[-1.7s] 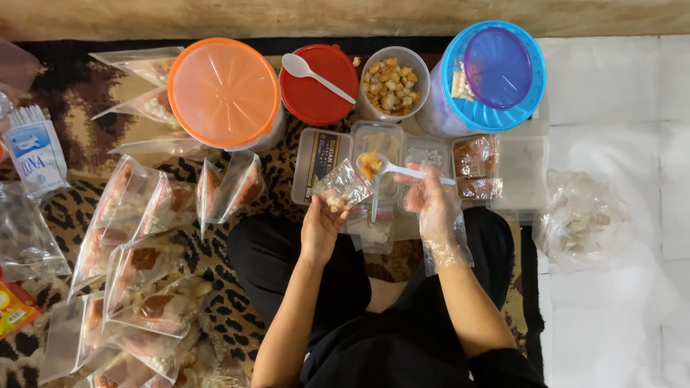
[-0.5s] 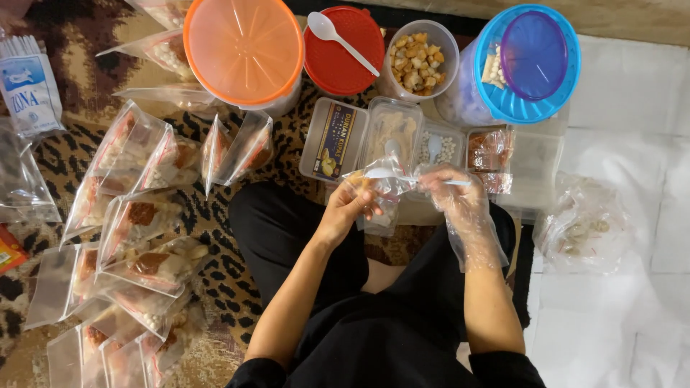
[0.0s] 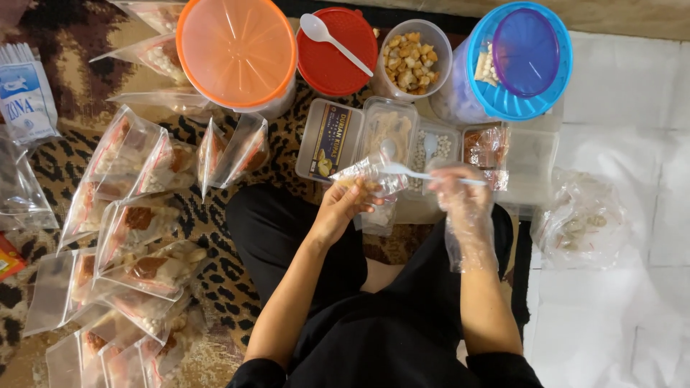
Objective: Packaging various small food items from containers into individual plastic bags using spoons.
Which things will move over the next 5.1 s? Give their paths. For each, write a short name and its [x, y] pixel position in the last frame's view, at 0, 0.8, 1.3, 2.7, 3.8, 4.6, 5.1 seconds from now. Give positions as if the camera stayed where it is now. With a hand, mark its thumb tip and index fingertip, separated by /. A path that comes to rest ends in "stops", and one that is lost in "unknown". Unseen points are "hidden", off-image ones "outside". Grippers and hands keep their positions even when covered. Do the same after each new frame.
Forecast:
white plastic spoon: [428, 177] [525, 153] [579, 106] [461, 90] [423, 68] stops
small zip bag of yellow snacks: [369, 179] [345, 185] [338, 182] [338, 184] [334, 195] [382, 265] [386, 275]
round purple lid: [525, 53] [525, 53] [532, 46] [415, 54] [417, 62] stops
left hand: [357, 185]/[364, 183] [347, 189]/[348, 187] [329, 190]/[340, 176] [330, 190]/[339, 177] [328, 202]/[336, 189] [382, 262]/[380, 254] [379, 262]/[378, 258]
right hand: [446, 173]/[434, 170] [580, 150]/[539, 155] [518, 86]/[524, 80] [400, 81]/[412, 65] [407, 155]/[424, 122] [390, 261]/[390, 251] [380, 273]/[383, 260]

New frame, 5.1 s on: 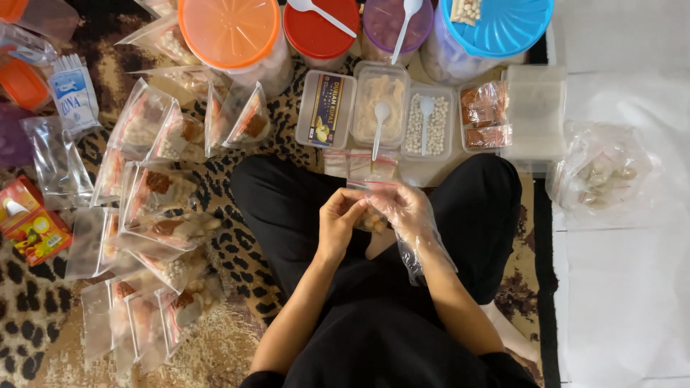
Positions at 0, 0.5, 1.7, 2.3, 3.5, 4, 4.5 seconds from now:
small zip bag of yellow snacks: [372, 207] [370, 213] [372, 199] [368, 197] [366, 203] [379, 192] [371, 193]
left hand: [368, 200]/[367, 196] [357, 189]/[358, 186] [359, 185]/[359, 187] [353, 182]/[353, 184] [359, 187]/[358, 201] [380, 210]/[375, 197] [368, 185]/[365, 185]
right hand: [361, 197]/[366, 188] [375, 187]/[374, 187] [377, 189]/[379, 189] [376, 188]/[383, 193] [369, 203]/[370, 203] [393, 177]/[395, 184] [362, 202]/[371, 195]

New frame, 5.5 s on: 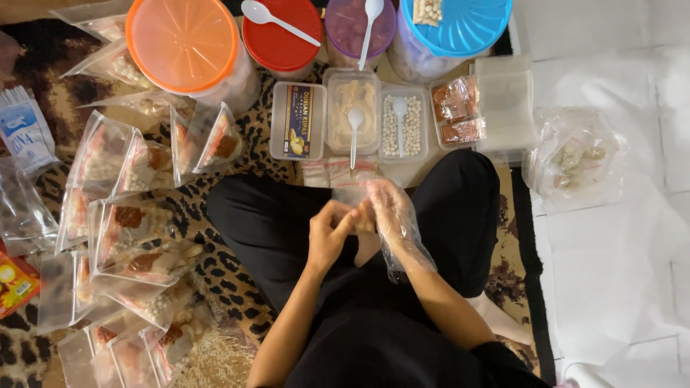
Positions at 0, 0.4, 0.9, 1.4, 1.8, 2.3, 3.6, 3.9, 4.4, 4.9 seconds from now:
small zip bag of yellow snacks: [357, 203] [386, 144] outside [467, 3] stops
large clear plastic bag: hidden hidden hidden hidden hidden hidden [506, 94] [511, 93] [510, 104] [536, 132]
left hand: [357, 214]/[354, 213] [317, 196]/[323, 189] [307, 190]/[316, 190] [319, 185]/[327, 187] [314, 193]/[324, 193] [335, 196]/[341, 198] [349, 196]/[354, 199] [347, 198]/[352, 200] [348, 199]/[353, 202] [362, 195]/[368, 195]
right hand: [363, 180]/[360, 182] [383, 152]/[391, 150] [465, 11]/outside [366, 155]/[358, 136] [424, 163]/[426, 147] [527, 147]/[515, 130] [512, 131]/[505, 135] [507, 126]/[520, 136] [538, 119]/[534, 118] [543, 153]/[532, 160]

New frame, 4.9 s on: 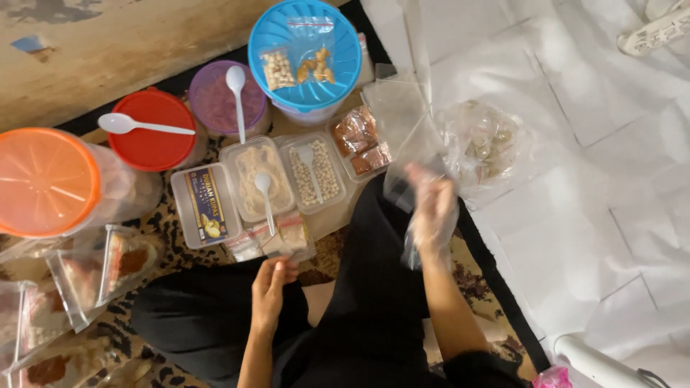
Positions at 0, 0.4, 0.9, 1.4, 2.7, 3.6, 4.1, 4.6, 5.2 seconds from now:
large clear plastic bag: [410, 162] [293, 272] [277, 264] [286, 261] [277, 296] [283, 299] [273, 313] [276, 304] [289, 292]
left hand: [279, 265]/[289, 259] [274, 268]/[279, 247] [262, 266]/[268, 250] [270, 259]/[278, 243] [265, 318]/[267, 299] [276, 307]/[273, 299] [278, 308]/[277, 310] [298, 336]/[291, 336] [306, 334]/[300, 337]
right hand: [420, 181]/[418, 187] [341, 220]/[342, 216] [412, 145]/[406, 135] [427, 165]/[400, 140] [297, 268]/[290, 272] [298, 268]/[294, 272] [262, 297]/[267, 263] [289, 331]/[298, 327] [299, 331]/[309, 338]

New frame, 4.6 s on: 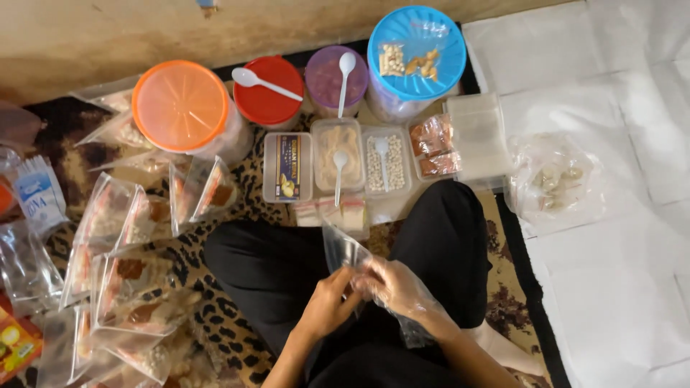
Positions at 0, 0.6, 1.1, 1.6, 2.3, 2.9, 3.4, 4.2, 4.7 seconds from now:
large clear plastic bag: [347, 254] [358, 250] [360, 251] [365, 248] [358, 232] [352, 231] [391, 248] [388, 287] [386, 303]
left hand: [361, 289]/[355, 287] [363, 294]/[356, 295] [370, 296]/[365, 298] [370, 285]/[359, 285] [350, 267]/[345, 283] [363, 265]/[366, 278] [408, 303]/[405, 312] [348, 284]/[348, 264] [346, 297]/[347, 287]
right hand: [356, 281]/[363, 281] [364, 284]/[372, 292] [377, 287]/[386, 293] [378, 280]/[377, 285] [378, 262]/[397, 271] [377, 248]/[365, 226] [388, 197]/[378, 200] [351, 257]/[350, 254] [345, 280]/[334, 282]

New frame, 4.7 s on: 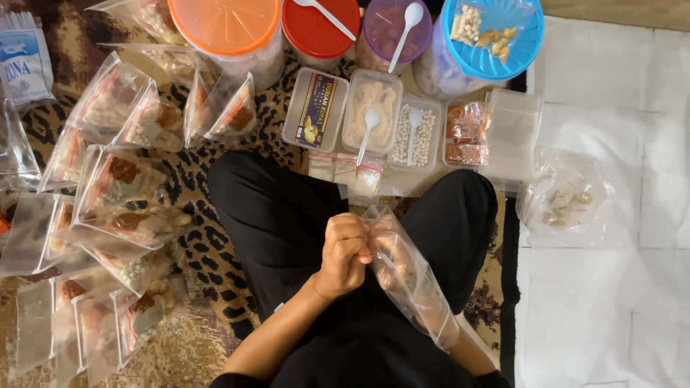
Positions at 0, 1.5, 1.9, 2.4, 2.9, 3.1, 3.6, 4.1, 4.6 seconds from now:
large clear plastic bag: [410, 275] [359, 239] [365, 202] [324, 151] [362, 173] [371, 171] [374, 168] [371, 172] [344, 178]
handful of pale food pieces: hidden hidden hidden hidden hidden hidden [576, 210] [588, 209] [401, 223]
left hand: [369, 259]/[369, 249] [330, 197]/[313, 171] [371, 234]/[369, 194] [334, 187]/[327, 158] [365, 201]/[363, 173] [371, 200]/[372, 170] [374, 198]/[374, 172] [370, 193]/[373, 178] [341, 185]/[346, 180]
right hand: [369, 242]/[361, 241] [352, 215]/[342, 196] [341, 212]/[332, 196] [399, 243]/[391, 232] [563, 212]/[554, 205] [549, 199]/[553, 188] [563, 207]/[568, 212] [598, 217]/[598, 209] [394, 231]/[398, 237]

